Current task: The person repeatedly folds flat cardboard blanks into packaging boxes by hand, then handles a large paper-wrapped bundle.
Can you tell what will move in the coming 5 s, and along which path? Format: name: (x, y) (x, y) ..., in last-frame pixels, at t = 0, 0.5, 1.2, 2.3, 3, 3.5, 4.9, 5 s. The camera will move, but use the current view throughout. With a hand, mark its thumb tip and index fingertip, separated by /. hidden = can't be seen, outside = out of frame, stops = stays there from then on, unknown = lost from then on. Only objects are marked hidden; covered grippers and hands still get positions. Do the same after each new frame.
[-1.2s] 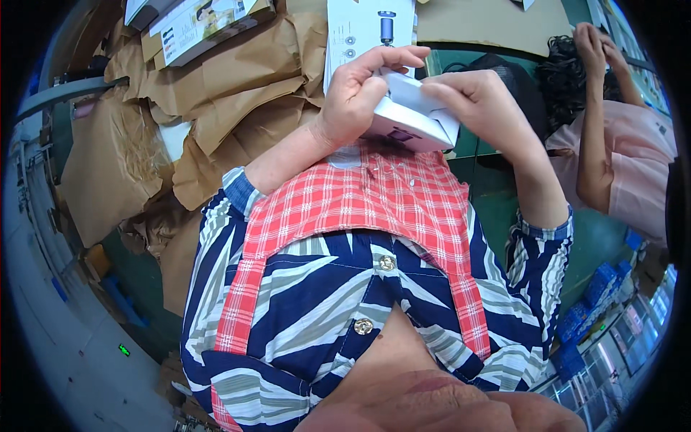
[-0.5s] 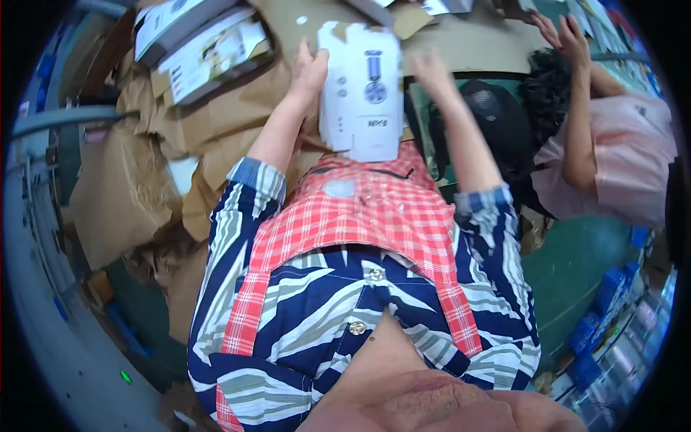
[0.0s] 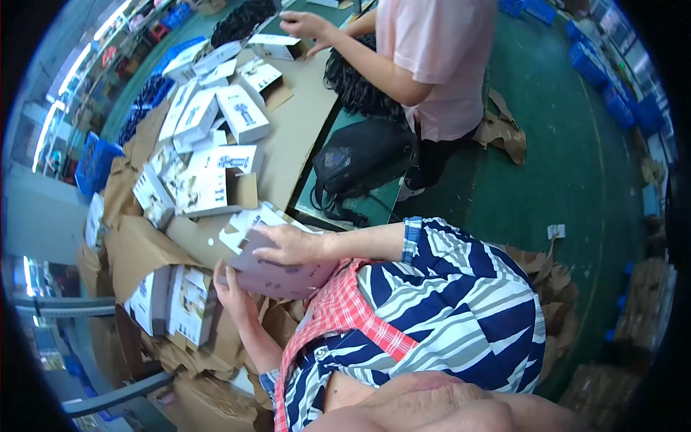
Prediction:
white cardboard fan box: (279, 262) (280, 261) (296, 265) hidden hidden hidden hidden hidden
white cardboard fan box: hidden hidden (244, 225) (282, 234) (296, 249) (298, 259) hidden hidden
stack of flat printed box blanks: (191, 305) (191, 305) (191, 305) (191, 305) (191, 305) (191, 305) (199, 297) (199, 291)
left hand: (228, 270)/(223, 262) (230, 254)/(221, 235) (250, 256)/(251, 248) (241, 226)/(230, 227) (256, 237)/(245, 223) (264, 244)/(262, 235) (189, 311)/(194, 308) (192, 309)/(194, 307)
right hand: (259, 254)/(251, 228) (243, 228)/(238, 214) (264, 243)/(256, 245) (271, 210)/(266, 191) (258, 210)/(255, 209) (278, 225)/(271, 225) (285, 230)/(286, 229) (287, 231)/(288, 230)

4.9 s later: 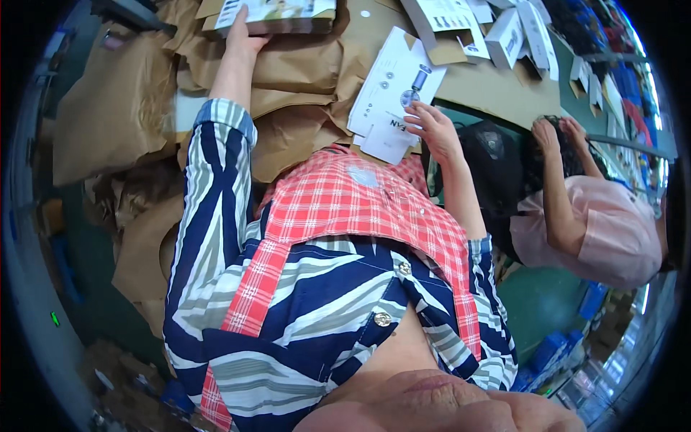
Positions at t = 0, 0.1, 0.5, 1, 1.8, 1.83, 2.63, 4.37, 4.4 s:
stack of flat printed box blanks: (276, 13) (286, 11) (279, 14) (277, 42) (404, 109) (399, 112) (450, 108) hidden hidden
left hand: (251, 6)/(253, 12) (254, 9)/(254, 12) (252, 8)/(257, 9) (240, 49)/(243, 37) (390, 120)/(415, 126) (387, 122)/(412, 126) (157, 105)/(161, 96) (189, 89)/(186, 79) (188, 89)/(186, 80)
right hand: (420, 109)/(413, 105) (419, 111)/(412, 108) (412, 113)/(406, 111) (416, 58)/(409, 52) (464, 71)/(465, 51) (444, 80)/(446, 59) (197, 33)/(194, 36) (193, 25)/(192, 18) (193, 23)/(192, 16)

